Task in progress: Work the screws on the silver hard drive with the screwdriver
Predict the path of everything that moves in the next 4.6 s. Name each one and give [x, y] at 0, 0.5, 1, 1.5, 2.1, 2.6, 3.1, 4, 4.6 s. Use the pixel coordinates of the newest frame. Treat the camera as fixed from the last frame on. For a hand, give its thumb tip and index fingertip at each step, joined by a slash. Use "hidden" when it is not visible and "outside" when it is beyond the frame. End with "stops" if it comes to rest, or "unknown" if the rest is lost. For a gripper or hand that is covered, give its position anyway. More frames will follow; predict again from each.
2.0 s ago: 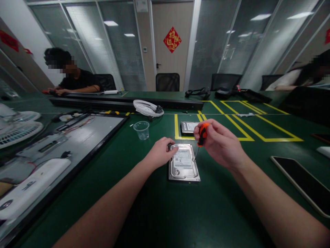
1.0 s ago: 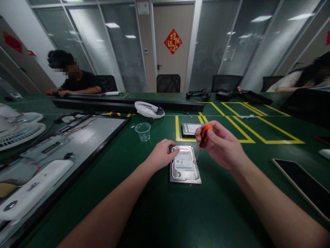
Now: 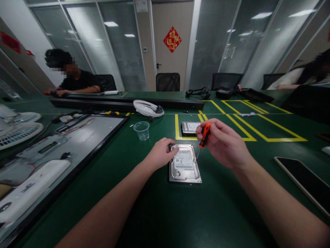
right hand: [210, 125]/[206, 127] [212, 123]/[204, 125] [213, 123]/[203, 125] [215, 122]/[202, 125] [211, 124]/[203, 126] [211, 124]/[204, 125] [210, 125]/[203, 126] [215, 119]/[200, 124] [213, 121]/[199, 125]

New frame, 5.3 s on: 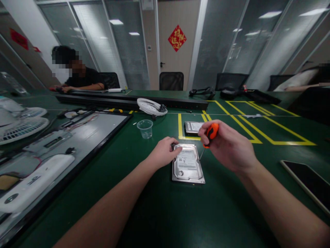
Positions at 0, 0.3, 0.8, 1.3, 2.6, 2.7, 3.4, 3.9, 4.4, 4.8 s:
right hand: [219, 123]/[207, 126] [213, 127]/[211, 125] [212, 129]/[213, 125] [213, 129]/[214, 126] [223, 119]/[208, 122] [222, 119]/[206, 125] [217, 124]/[210, 127] [220, 121]/[208, 126] [221, 120]/[206, 126] [215, 126]/[211, 125]

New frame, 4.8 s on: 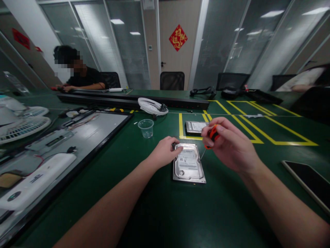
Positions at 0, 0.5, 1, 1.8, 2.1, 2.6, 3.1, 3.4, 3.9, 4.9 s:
right hand: [216, 126]/[212, 125] [217, 126]/[215, 129] [220, 123]/[215, 130] [221, 123]/[211, 127] [220, 124]/[215, 128] [220, 123]/[213, 127] [219, 123]/[211, 127] [222, 120]/[209, 124] [219, 125]/[211, 124] [213, 129]/[213, 125]

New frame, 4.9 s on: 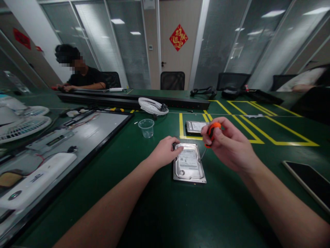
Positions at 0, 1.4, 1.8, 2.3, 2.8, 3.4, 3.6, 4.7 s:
right hand: [214, 128]/[213, 125] [220, 122]/[208, 125] [223, 120]/[208, 122] [216, 126]/[211, 125] [214, 129]/[214, 129] [218, 126]/[214, 128] [220, 125]/[214, 126] [216, 128]/[214, 128]

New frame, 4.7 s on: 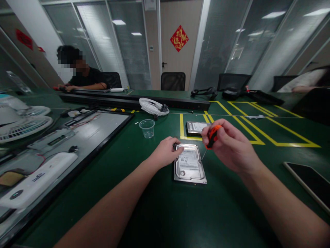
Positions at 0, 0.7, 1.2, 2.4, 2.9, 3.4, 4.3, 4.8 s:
right hand: [218, 129]/[215, 129] [216, 131]/[216, 128] [220, 126]/[213, 129] [223, 122]/[210, 128] [227, 120]/[207, 125] [218, 128]/[213, 127] [225, 121]/[208, 128] [220, 127]/[212, 127]

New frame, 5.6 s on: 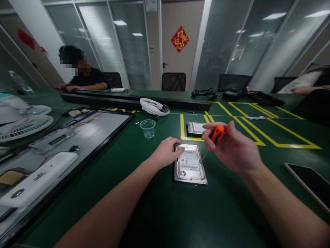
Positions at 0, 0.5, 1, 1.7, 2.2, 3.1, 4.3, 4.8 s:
right hand: [227, 120]/[208, 127] [220, 128]/[212, 128] [221, 125]/[215, 132] [220, 128]/[216, 132] [221, 125]/[213, 133] [219, 130]/[216, 134] [219, 129]/[211, 137] [227, 121]/[208, 128]

